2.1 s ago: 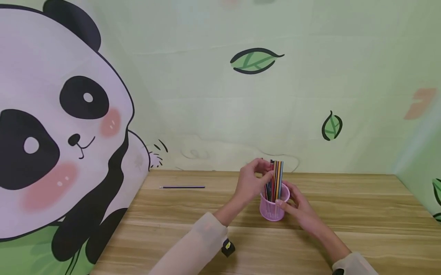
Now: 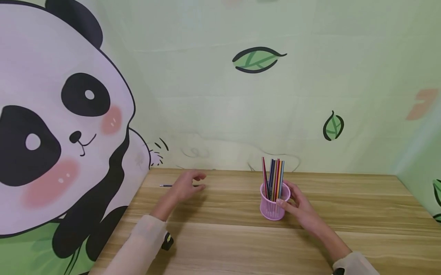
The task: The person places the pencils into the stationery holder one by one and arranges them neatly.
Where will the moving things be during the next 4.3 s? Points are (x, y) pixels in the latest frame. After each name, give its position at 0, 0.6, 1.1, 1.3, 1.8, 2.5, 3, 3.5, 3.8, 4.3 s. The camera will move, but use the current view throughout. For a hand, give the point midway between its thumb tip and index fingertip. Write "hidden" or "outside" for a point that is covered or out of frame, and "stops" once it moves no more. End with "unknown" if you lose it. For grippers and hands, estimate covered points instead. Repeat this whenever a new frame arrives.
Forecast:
black pencil: (183, 186) (183, 186) (179, 199) (179, 198) (194, 195) (228, 185) (253, 172) (269, 178) (272, 186) hidden
left hand: (205, 178) (202, 184) (201, 188) (201, 188) (210, 181) (231, 163) (247, 150) (261, 153) (269, 162) (274, 165)

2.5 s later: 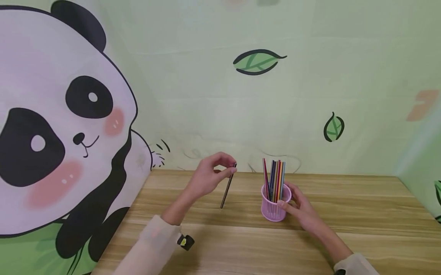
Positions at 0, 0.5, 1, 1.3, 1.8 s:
black pencil: (229, 186) (254, 172) (270, 179) (273, 187) hidden
left hand: (232, 164) (248, 151) (262, 154) (270, 163) (275, 166)

